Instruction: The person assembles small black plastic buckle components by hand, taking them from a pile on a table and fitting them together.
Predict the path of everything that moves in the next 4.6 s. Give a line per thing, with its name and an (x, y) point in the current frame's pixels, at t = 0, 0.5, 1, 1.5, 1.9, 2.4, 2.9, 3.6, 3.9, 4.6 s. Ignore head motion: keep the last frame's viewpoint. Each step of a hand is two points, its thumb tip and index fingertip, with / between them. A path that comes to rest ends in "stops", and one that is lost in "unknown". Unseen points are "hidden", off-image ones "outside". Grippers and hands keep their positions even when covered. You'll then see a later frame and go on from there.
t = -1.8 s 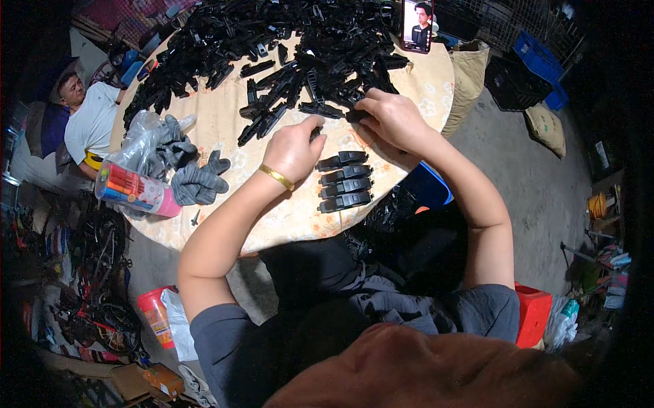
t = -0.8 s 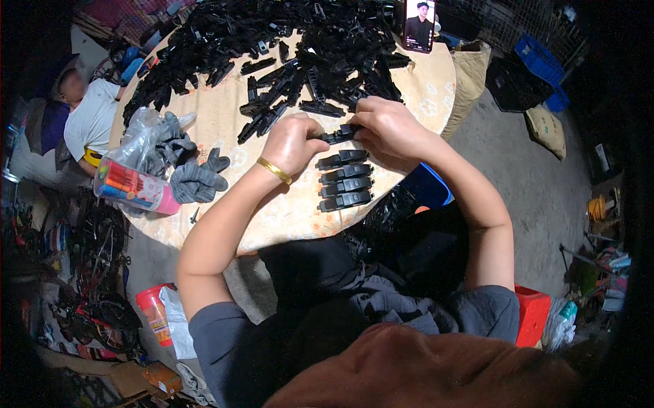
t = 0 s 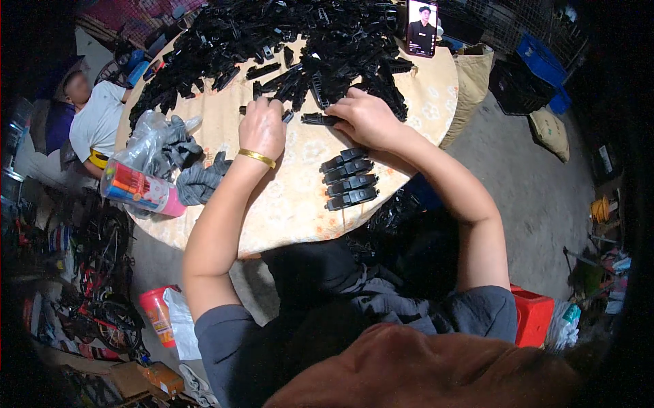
black plastic buckle: (281, 117) (337, 144) (330, 139) (330, 139) (332, 138) (340, 145) (341, 153) (344, 161) stops
black buckle cover: hidden (367, 110) (349, 136) (348, 132) (347, 131) hidden hidden hidden hidden hidden
left hand: (282, 122)/(277, 112) (333, 151)/(328, 139) (331, 147)/(324, 137) (331, 149)/(324, 138) (328, 149)/(320, 141) (331, 156)/(327, 144) (331, 162)/(327, 150) (329, 136)/(330, 124) stops
right hand: (339, 128)/(332, 113) (372, 122)/(367, 103) (357, 134)/(355, 123) (355, 142)/(347, 128) (356, 139)/(348, 122) (353, 153)/(346, 130) (358, 145)/(354, 133) (290, 81)/(288, 63) (347, 39)/(354, 28) (360, 71)/(354, 58)

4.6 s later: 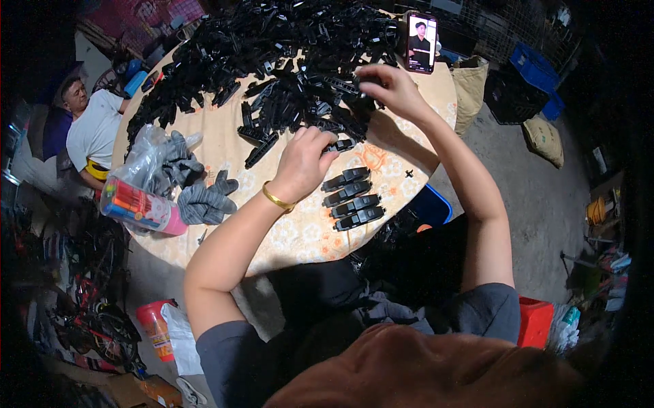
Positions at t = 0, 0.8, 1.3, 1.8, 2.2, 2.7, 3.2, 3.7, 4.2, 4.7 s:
black plastic buckle: (338, 146) (327, 153) (337, 159) (348, 161) (354, 166) stops
black buckle cover: (361, 84) (359, 152) (350, 152) (350, 158) hidden hidden hidden hidden hidden hidden
black plastic buckle: hidden hidden hidden hidden (329, 131) (332, 137) (336, 143) (340, 142) (347, 155) (347, 155)
black buckle cover: hidden hidden hidden hidden hidden (335, 60) (354, 141) (346, 151) hidden hidden
left hand: (335, 154)/(333, 142) (328, 153)/(325, 145) (335, 166)/(331, 152) (337, 169)/(329, 162) (323, 142)/(322, 127) (325, 150)/(322, 134) (332, 159)/(326, 148) (321, 165)/(315, 156) (326, 143)/(327, 122) (333, 150)/(335, 134)
right hand: (361, 88)/(355, 76) (366, 160)/(362, 144) (356, 163)/(353, 147) (354, 168)/(350, 152) (355, 94)/(353, 88) (332, 63)/(330, 53) (359, 146)/(350, 131) (358, 157)/(347, 143) (362, 131)/(359, 127) (359, 61)/(361, 55)

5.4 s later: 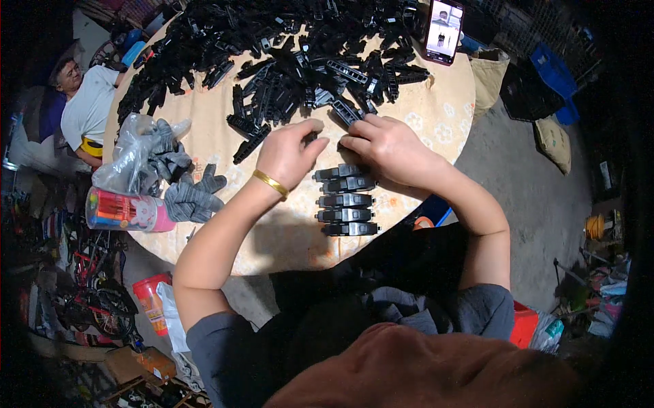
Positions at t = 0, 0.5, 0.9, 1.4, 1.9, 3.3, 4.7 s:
black plastic buckle: (311, 137) (322, 147) (335, 151) (338, 182) stops
black plastic buckle: hidden hidden hidden (343, 129) (340, 141) (342, 142) (316, 142)
black buckle cover: hidden hidden hidden hidden hidden (393, 69) (352, 142)
left hand: (322, 140)/(318, 125) (324, 153)/(321, 139) (327, 157)/(321, 148) (336, 147)/(334, 133) (336, 147)/(332, 135) (332, 152)/(333, 138) (322, 144)/(324, 128)
right hand: (360, 153)/(352, 143) (348, 150)/(344, 134) (353, 157)/(344, 142) (355, 144)/(353, 123) (397, 55)/(388, 47) (393, 80)/(380, 61) (363, 144)/(354, 135)

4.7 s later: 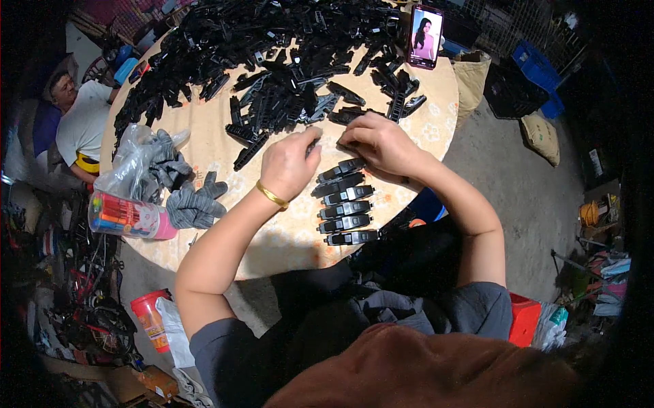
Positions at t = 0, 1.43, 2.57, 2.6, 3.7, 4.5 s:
black plastic buckle: (311, 147) (335, 158) (346, 189) stops
black plastic buckle: hidden hidden (331, 142) (333, 142) (328, 153) (332, 167)
left hand: (316, 148)/(317, 133) (329, 168)/(323, 159) (315, 137)/(313, 126) (322, 141)/(318, 126) (317, 163)/(308, 156) (278, 126)/(273, 114)
right hand: (355, 147)/(346, 138) (345, 162)/(341, 148) (355, 139)/(348, 126) (358, 148)/(350, 134) (358, 152)/(347, 139) (289, 125)/(297, 98)

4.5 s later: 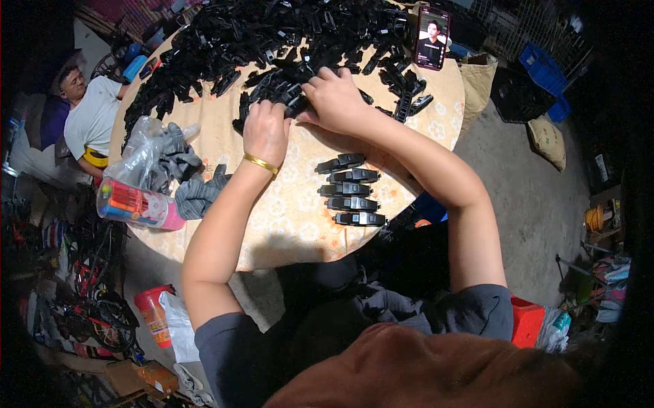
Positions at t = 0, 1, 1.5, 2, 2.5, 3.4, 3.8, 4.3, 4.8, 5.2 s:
black plastic buckle: hidden (318, 110) (334, 144) (338, 141) (352, 160) (347, 165) stops
black plastic buckle: hidden hidden hidden hidden hidden (330, 121) (323, 128) (324, 129) (330, 145) (335, 144)
black buckle cover: hidden hidden hidden hidden hidden (321, 55) (352, 121) (355, 142) (348, 139) (350, 141)
left hand: (288, 121)/(284, 110) (311, 126)/(305, 117) (326, 152)/(323, 140) (326, 150)/(321, 142) (344, 153)/(337, 139) (327, 132)/(326, 119) (311, 131)/(315, 119) (313, 142)/(335, 130) (326, 154)/(319, 142) (330, 155)/(325, 144)
right hand: (299, 121)/(308, 95) (296, 128)/(296, 119) (345, 121)/(340, 99) (363, 143)/(355, 130) (364, 110)/(363, 102) (321, 56)/(323, 53) (360, 123)/(353, 116) (364, 148)/(360, 136) stops

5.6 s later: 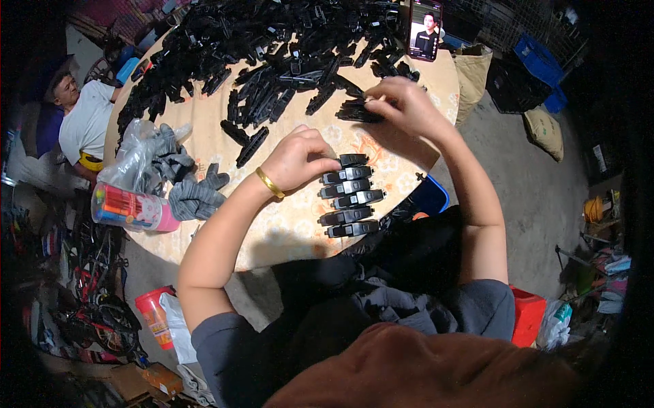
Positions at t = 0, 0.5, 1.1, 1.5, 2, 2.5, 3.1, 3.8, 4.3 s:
black plastic buckle: hidden (319, 126) (323, 124) (332, 135) (319, 133) (325, 136) (336, 150) stops
black buckle cover: hidden hidden (314, 64) (344, 115) (341, 126) (336, 133) hidden hidden hidden
black buckle base: hidden hidden hidden hidden hidden hidden (324, 114) (320, 129) (318, 130)
black buckle cover: hidden hidden hidden hidden hidden hidden (285, 62) (335, 129) (341, 124)
left hand: (332, 167)/(327, 158) (312, 136)/(310, 117) (308, 130)/(313, 115) (323, 144)/(327, 134) (314, 141)/(306, 127) (321, 147)/(317, 138) (315, 129)/(319, 114) (323, 135)/(319, 123) (318, 139)/(313, 128)
right hand: (369, 109)/(370, 98) (327, 125)/(328, 116) (314, 72)/(311, 59) (349, 123)/(340, 107) (351, 129)/(345, 116) (340, 140)/(333, 127) (285, 68)/(293, 60) (334, 124)/(335, 121) (351, 129)/(347, 114)

